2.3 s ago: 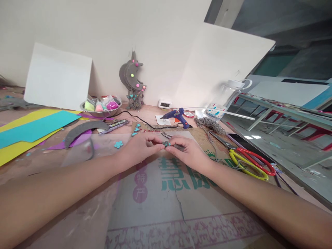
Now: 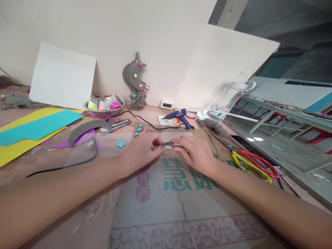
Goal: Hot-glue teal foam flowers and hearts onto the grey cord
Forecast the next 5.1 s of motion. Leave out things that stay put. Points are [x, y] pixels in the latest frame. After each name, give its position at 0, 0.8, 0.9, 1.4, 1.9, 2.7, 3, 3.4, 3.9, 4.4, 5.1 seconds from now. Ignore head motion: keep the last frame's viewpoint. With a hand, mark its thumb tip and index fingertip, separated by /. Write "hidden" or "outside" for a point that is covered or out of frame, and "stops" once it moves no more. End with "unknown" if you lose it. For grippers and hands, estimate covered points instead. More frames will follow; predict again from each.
grey cord with teal foam flower: [164, 145] [167, 140] [168, 141] [169, 142] [171, 140] [167, 145] [167, 144] [168, 142] [168, 143] [167, 145] [166, 140]
small pink thread snips: [170, 145] [173, 131] stops
left hand: [159, 146]/[160, 148] [164, 141]/[162, 145] [165, 141]/[163, 144] [168, 145]/[169, 145] [162, 136]/[160, 146] [165, 144]/[165, 148] [164, 144]/[163, 147] [164, 141]/[165, 149] [165, 144]/[166, 147] [166, 142]/[165, 150] [163, 140]/[162, 144]
right hand: [175, 149]/[172, 142] [179, 134]/[174, 131] [175, 137]/[172, 139] [173, 140]/[172, 145] [175, 138]/[174, 142] [171, 142]/[171, 147] [172, 142]/[170, 145] [172, 141]/[172, 146] [170, 144]/[171, 149] [168, 146]/[170, 151] [169, 150]/[167, 153]

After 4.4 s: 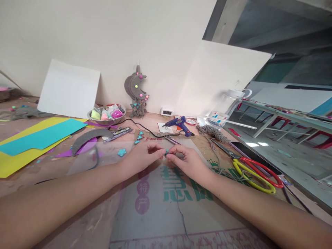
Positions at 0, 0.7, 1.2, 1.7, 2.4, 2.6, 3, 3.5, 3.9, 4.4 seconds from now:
blue hot glue gun: [177, 123] [177, 123] [177, 123] [178, 122] [197, 147] [195, 151] [192, 154] [192, 153] [191, 155] [190, 155]
left hand: [165, 151]/[164, 158] [162, 149]/[162, 152] [163, 148]/[161, 153] stops
right hand: [168, 154]/[169, 159] [168, 158]/[166, 162] [188, 131]/[188, 124] [176, 129]/[176, 129] [190, 152]/[187, 152] [187, 157]/[188, 159] [185, 160]/[189, 161] [185, 159]/[188, 160] [184, 160]/[188, 162] [184, 160]/[186, 160]

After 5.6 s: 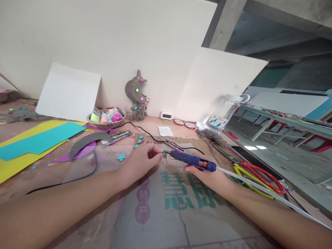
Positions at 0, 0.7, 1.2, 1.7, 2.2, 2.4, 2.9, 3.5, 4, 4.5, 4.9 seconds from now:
blue hot glue gun: [191, 160] [191, 160] [191, 159] [191, 160] [191, 159] [191, 159] [191, 159] [196, 123] [176, 126] stops
right hand: [184, 165]/[190, 168] [185, 165]/[187, 165] [185, 165]/[188, 166] [185, 165]/[187, 165] [185, 165]/[185, 162] [185, 164]/[186, 164] [184, 164]/[187, 163] [192, 129]/[188, 134] [174, 131]/[179, 133] [180, 150]/[182, 149] [172, 159]/[171, 148]

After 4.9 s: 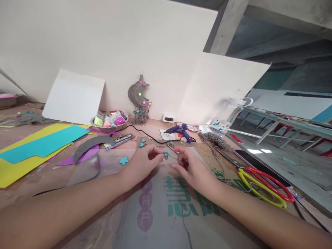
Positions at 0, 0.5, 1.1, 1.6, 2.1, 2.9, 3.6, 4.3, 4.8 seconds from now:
grey cord with teal foam flower: [166, 155] [168, 159] [167, 156] [168, 158] stops
left hand: [164, 155]/[161, 158] [164, 159]/[163, 163] [163, 156]/[163, 159] [164, 158]/[163, 163] [166, 159]/[163, 163] [167, 160]/[169, 164] [166, 157]/[166, 164] [166, 160]/[167, 167] [167, 162]/[171, 162]
right hand: [175, 163]/[173, 152] [175, 167]/[175, 158] [171, 170]/[176, 162] [180, 159]/[177, 163] [174, 160]/[173, 165] [171, 161]/[170, 166] [171, 162]/[169, 159] [171, 160]/[172, 164] [171, 160]/[173, 165]

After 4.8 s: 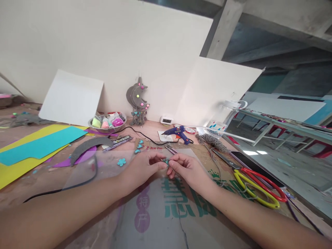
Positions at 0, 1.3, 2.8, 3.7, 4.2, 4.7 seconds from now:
grey cord with teal foam flower: [167, 162] [167, 165] [167, 165] [166, 165] [167, 164] [175, 155]
left hand: [165, 163]/[168, 163] [164, 161]/[164, 167] [165, 160]/[167, 166] [163, 158]/[163, 168] [157, 146]/[157, 147] [161, 151]/[155, 157]
right hand: [168, 161]/[170, 166] [169, 161]/[170, 166] [168, 163]/[169, 168] [168, 163]/[168, 168] [169, 162]/[170, 166] [178, 154]/[176, 159]

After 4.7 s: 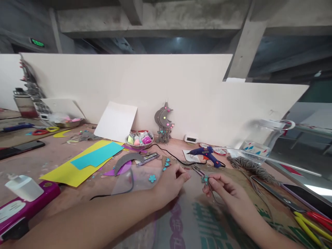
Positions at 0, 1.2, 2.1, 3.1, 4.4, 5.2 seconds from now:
grey cord with teal foam flower: [205, 179] [198, 188] stops
left hand: [190, 174]/[184, 178] [194, 183]/[193, 190] [193, 185]/[193, 191] [189, 175]/[192, 177] [193, 185]/[195, 190] [197, 187]/[206, 187]
right hand: [209, 178]/[206, 184] [203, 182]/[204, 191] [202, 184]/[201, 190] [201, 185]/[201, 190] [201, 185]/[201, 190] [200, 185]/[199, 187]

